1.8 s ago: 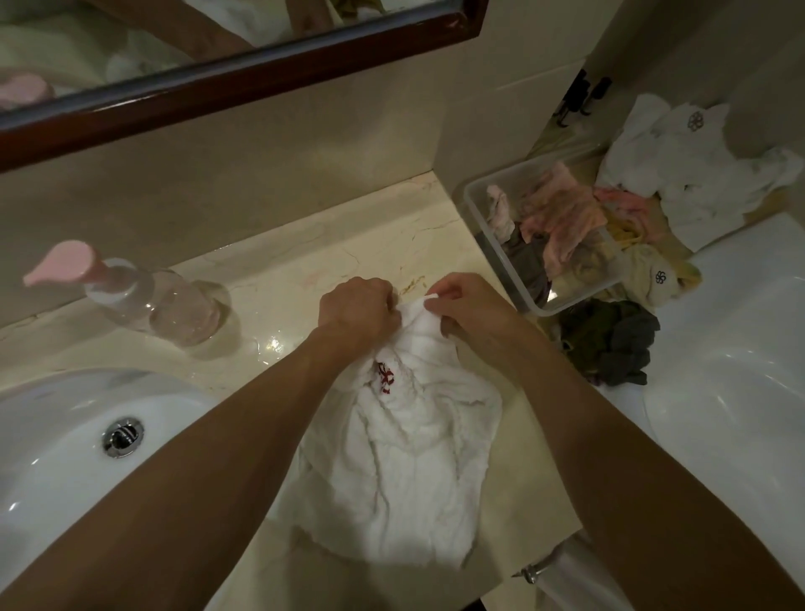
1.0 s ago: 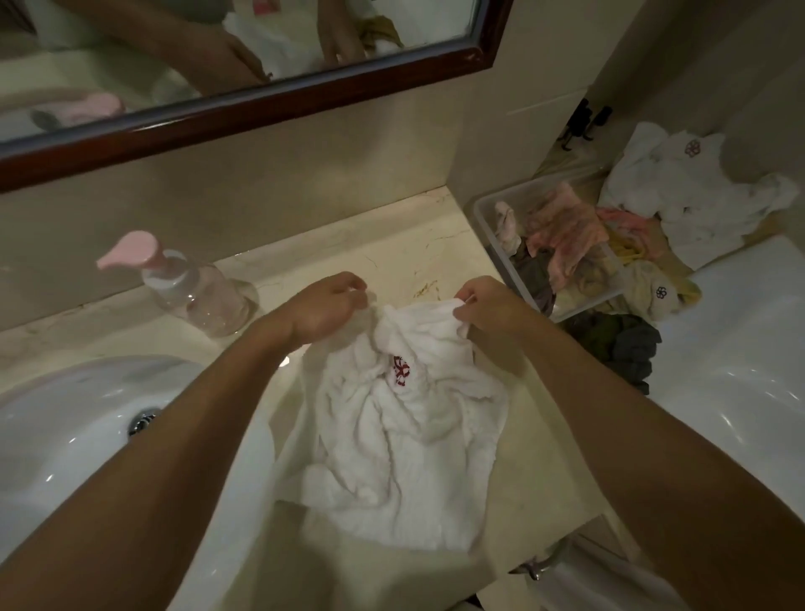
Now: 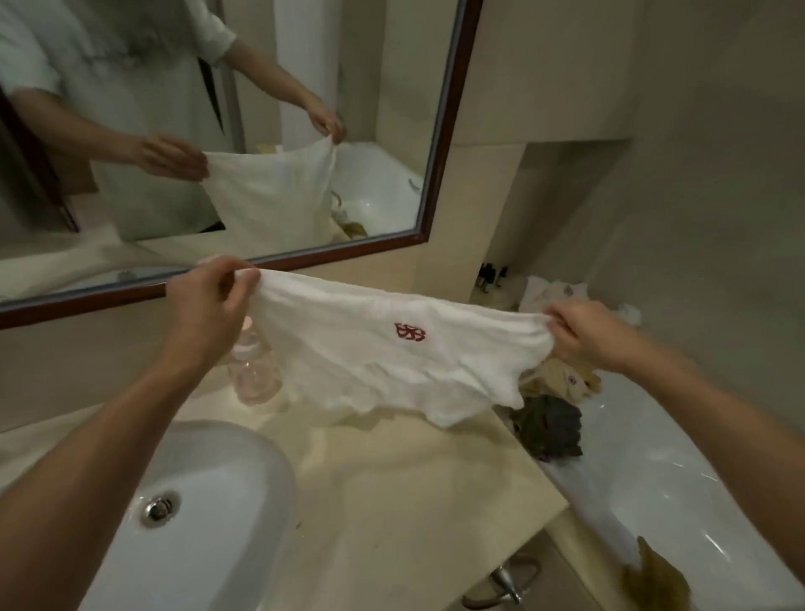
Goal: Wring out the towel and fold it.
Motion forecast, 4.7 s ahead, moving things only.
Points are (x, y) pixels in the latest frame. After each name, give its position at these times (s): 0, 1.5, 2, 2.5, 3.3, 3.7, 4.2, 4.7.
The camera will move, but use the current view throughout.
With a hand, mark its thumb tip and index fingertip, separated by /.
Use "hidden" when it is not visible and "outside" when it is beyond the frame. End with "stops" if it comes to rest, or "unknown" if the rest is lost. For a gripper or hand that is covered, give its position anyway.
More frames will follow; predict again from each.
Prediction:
white towel with red flower: (396, 353) (468, 373) (469, 387) (471, 380) (461, 394) (470, 399) (471, 397) (454, 358)
left hand: (253, 265)/(257, 266) (310, 246)/(306, 255) (484, 223)/(468, 230) (393, 312)/(400, 330) (344, 430)/(337, 426) (503, 269)/(487, 258) (473, 277)/(460, 286) (306, 225)/(295, 223)
right hand: (544, 319)/(546, 327) (625, 262)/(614, 274) (482, 284)/(501, 267) (481, 288)/(466, 284) (491, 302)/(485, 299) (461, 299)/(450, 283) (467, 307)/(463, 293) (615, 278)/(630, 291)

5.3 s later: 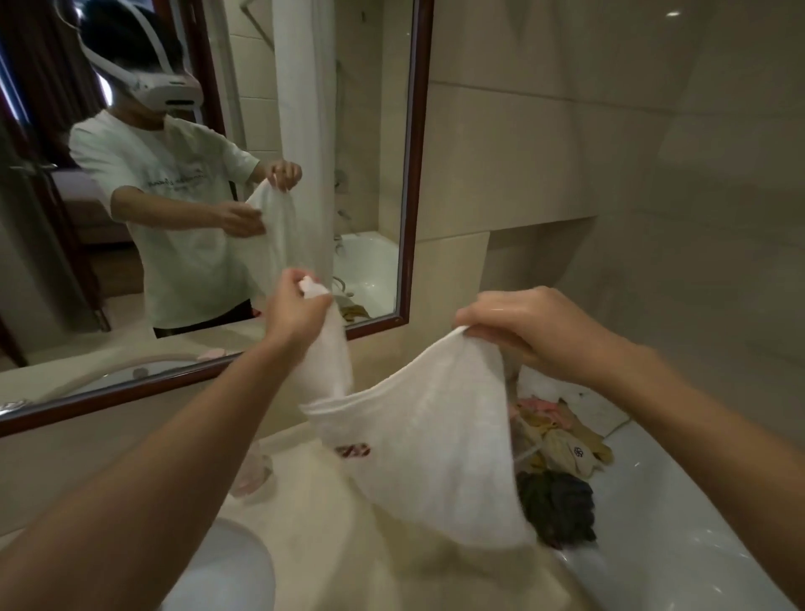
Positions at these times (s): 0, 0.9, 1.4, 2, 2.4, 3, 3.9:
white towel with red flower: (421, 441) (410, 435) (376, 419) (371, 430) (368, 396) (374, 534) (363, 482)
left hand: (328, 296)/(313, 280) (336, 373)/(340, 379) (302, 350)/(312, 350) (320, 385)/(311, 372) (316, 374)/(308, 370) (318, 491)/(314, 496) (318, 459)/(319, 472)
right hand: (469, 339)/(449, 329) (436, 350)/(406, 319) (402, 351)/(412, 347) (398, 345)/(393, 345) (418, 365)/(410, 335) (393, 474)/(399, 471) (368, 436)/(386, 434)

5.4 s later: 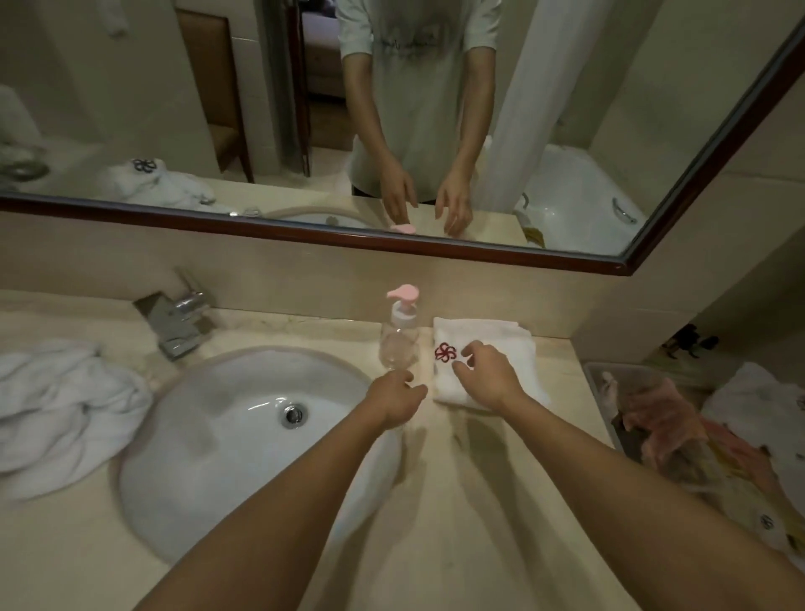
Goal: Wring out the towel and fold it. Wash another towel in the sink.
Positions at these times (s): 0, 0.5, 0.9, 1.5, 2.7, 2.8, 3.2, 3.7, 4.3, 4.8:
white towel with dark blue flower: (25, 391) (25, 391) (25, 391) outside outside outside (120, 379) (271, 442) (367, 358) (369, 360)
left hand: (425, 384)/(409, 372) (225, 442)/(224, 450) outside outside outside outside (69, 306)/(94, 333) (301, 365)/(312, 390) (352, 277)/(383, 298) (352, 281)/(385, 300)
right hand: (455, 360)/(463, 353) (243, 439)/(255, 440) (68, 482)/(80, 483) outside outside outside (169, 276)/(179, 284) (340, 363)/(340, 369) (409, 321)/(406, 288) (410, 331)/(406, 294)

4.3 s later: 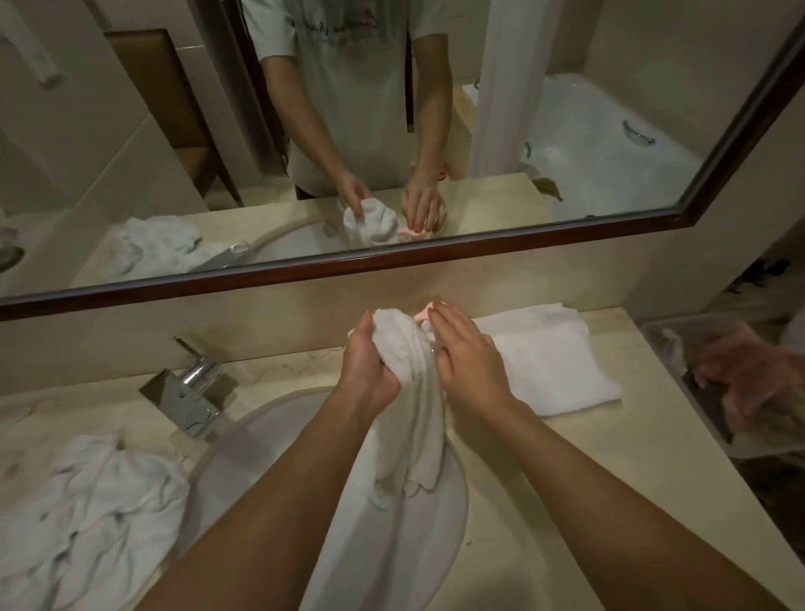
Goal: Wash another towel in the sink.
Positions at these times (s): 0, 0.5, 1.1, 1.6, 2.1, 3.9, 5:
white towel with dark blue flower: (406, 397) (409, 397) (341, 439) (251, 534) (232, 546) (293, 536) (261, 541)
left hand: (368, 310)/(408, 321) (368, 313)/(409, 322) (287, 401)/(331, 393) (189, 514)/(187, 507) (223, 499)/(260, 508) (236, 536)/(238, 513) (229, 502)/(261, 515)
right hand: (444, 345)/(432, 306) (447, 354)/(433, 312) (386, 456)/(355, 484) (325, 501)/(327, 490) (247, 498)/(228, 506) (362, 525)/(348, 528) (257, 521)/(243, 538)

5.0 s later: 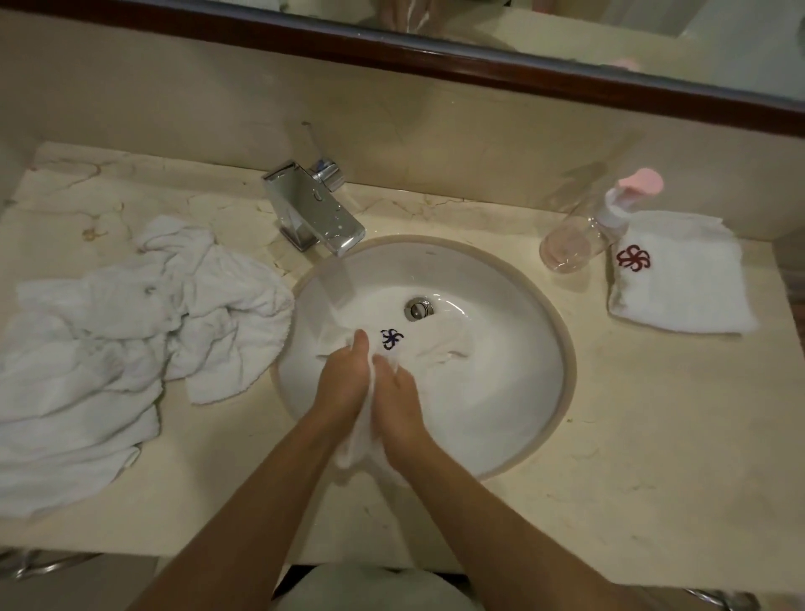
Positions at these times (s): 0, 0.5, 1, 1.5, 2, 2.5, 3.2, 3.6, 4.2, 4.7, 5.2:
white towel with dark blue flower: (384, 372) (382, 394) (405, 387) (387, 360) (405, 382) (413, 380) (376, 362) (386, 372) (407, 363) (372, 368) (418, 394)
left hand: (355, 328)/(373, 348) (358, 340)/(400, 352) (364, 333)/(381, 359) (376, 350)/(392, 360) (394, 338)/(406, 347) (386, 362)/(411, 362) (374, 336)/(386, 355) (383, 351)/(400, 362) (407, 356)/(417, 363) (363, 339)/(381, 349) (355, 365)/(374, 361)
right hand: (379, 353)/(361, 364) (444, 396)/(411, 406) (460, 350)/(429, 348) (405, 323)/(405, 345) (428, 329)/(414, 344) (444, 358)/(426, 354) (397, 325)/(384, 342) (408, 347)/(389, 362) (440, 333)/(421, 345) (389, 348)/(376, 369) (478, 422)/(476, 400)

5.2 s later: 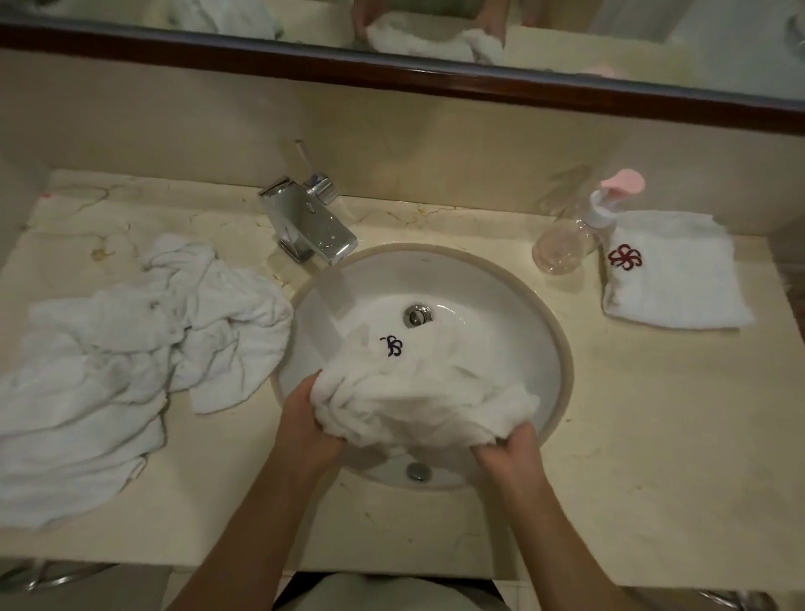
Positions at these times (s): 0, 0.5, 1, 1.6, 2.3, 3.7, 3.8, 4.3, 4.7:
white towel with dark blue flower: (415, 397) (412, 365) (388, 382) (411, 413) (403, 413) (405, 410) (390, 411) (414, 411) (405, 408)
left hand: (350, 370)/(370, 366) (403, 349)/(416, 358) (386, 324)/(397, 344) (356, 381)/(389, 380) (379, 335)/(401, 345) (377, 333)/(397, 356) (370, 317)/(390, 339) (369, 381)/(399, 385) (379, 327)/(401, 343)
right hand: (477, 424)/(474, 402) (416, 325)/(415, 347) (408, 337)/(403, 356) (474, 403)/(440, 389) (412, 312)/(395, 339) (405, 326)/(393, 343) (394, 336)/(379, 352) (462, 361)/(436, 362) (409, 326)/(404, 349)

